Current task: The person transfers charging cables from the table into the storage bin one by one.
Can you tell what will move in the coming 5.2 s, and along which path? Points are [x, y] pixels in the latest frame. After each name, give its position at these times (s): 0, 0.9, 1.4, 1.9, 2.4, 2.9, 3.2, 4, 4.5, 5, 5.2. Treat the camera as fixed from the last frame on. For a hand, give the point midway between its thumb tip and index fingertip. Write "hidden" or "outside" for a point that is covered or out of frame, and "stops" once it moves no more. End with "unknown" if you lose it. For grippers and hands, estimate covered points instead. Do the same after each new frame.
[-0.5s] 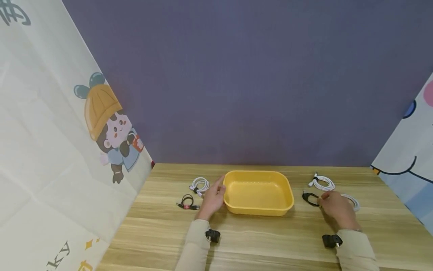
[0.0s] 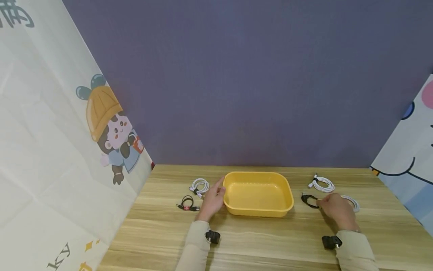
black coiled cable with yellow tie: [311, 201] [311, 199] [311, 196] [309, 191] [305, 188] [301, 187] [299, 187] [292, 188] [287, 189] [284, 190] [282, 191]
right hand: [324, 208] [325, 202] [325, 199] [324, 194] [321, 190] [315, 190] [313, 189] [307, 189] [302, 190] [298, 190] [296, 190]

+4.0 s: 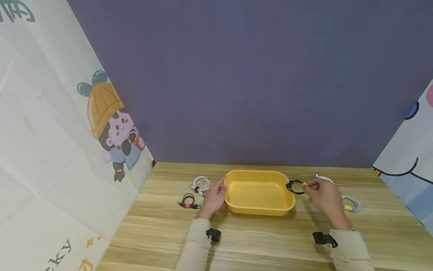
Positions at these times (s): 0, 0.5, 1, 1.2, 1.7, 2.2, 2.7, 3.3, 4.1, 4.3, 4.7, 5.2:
black coiled cable with yellow tie: [296, 187] [291, 188] [287, 189] [286, 190] [281, 192] [277, 195] [278, 197] [277, 201] [278, 203] stops
right hand: [309, 188] [304, 189] [300, 189] [298, 190] [292, 190] [288, 193] [286, 194] [283, 197] [284, 201] stops

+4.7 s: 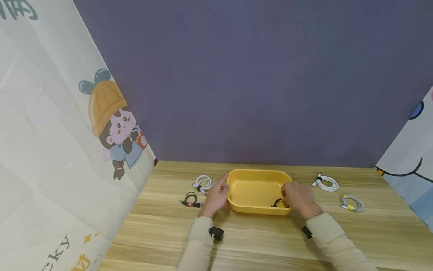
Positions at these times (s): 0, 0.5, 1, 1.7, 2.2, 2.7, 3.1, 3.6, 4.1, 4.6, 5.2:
white coiled cable with black tie: [327, 183] [327, 183] [327, 183] [327, 183] [327, 183] [327, 183] [327, 183] [327, 183] [323, 181] [322, 182] [318, 184]
right hand: [290, 203] [290, 202] [288, 200] [293, 184] [311, 177] [319, 179] [322, 182] [325, 185] [325, 187] [325, 189] [325, 192]

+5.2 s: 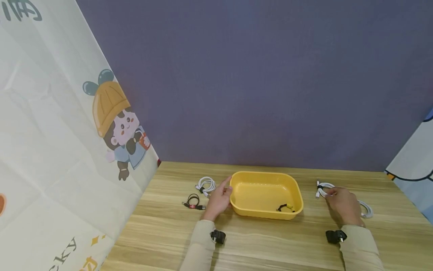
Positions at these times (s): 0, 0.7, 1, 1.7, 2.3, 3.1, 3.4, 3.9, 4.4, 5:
white coiled cable with black tie: [325, 189] [325, 189] [325, 188] [323, 183] [319, 177] [314, 176] [312, 175] [307, 174] [304, 172] [297, 173]
right hand: [332, 196] [334, 194] [334, 192] [331, 187] [327, 183] [322, 180] [321, 179] [316, 180] [314, 178] [307, 179]

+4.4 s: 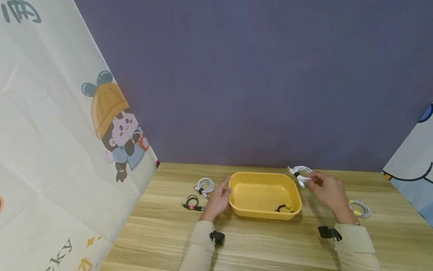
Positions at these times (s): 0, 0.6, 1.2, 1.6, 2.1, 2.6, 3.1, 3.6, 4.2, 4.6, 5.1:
white coiled cable with black tie: [301, 175] [294, 175] [289, 178] [285, 179] [281, 183] [280, 185] [279, 187] [279, 189] [279, 191] [279, 194] [279, 194]
right hand: [311, 180] [304, 182] [298, 184] [294, 186] [289, 189] [288, 191] [286, 192] [285, 193] [284, 195] [284, 199] [283, 201]

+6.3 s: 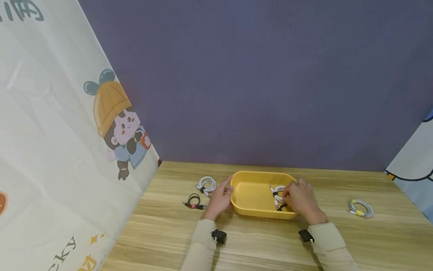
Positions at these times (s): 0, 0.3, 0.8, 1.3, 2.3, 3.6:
right hand: [286, 201] [286, 198] [292, 192] [310, 185] [341, 197] unknown

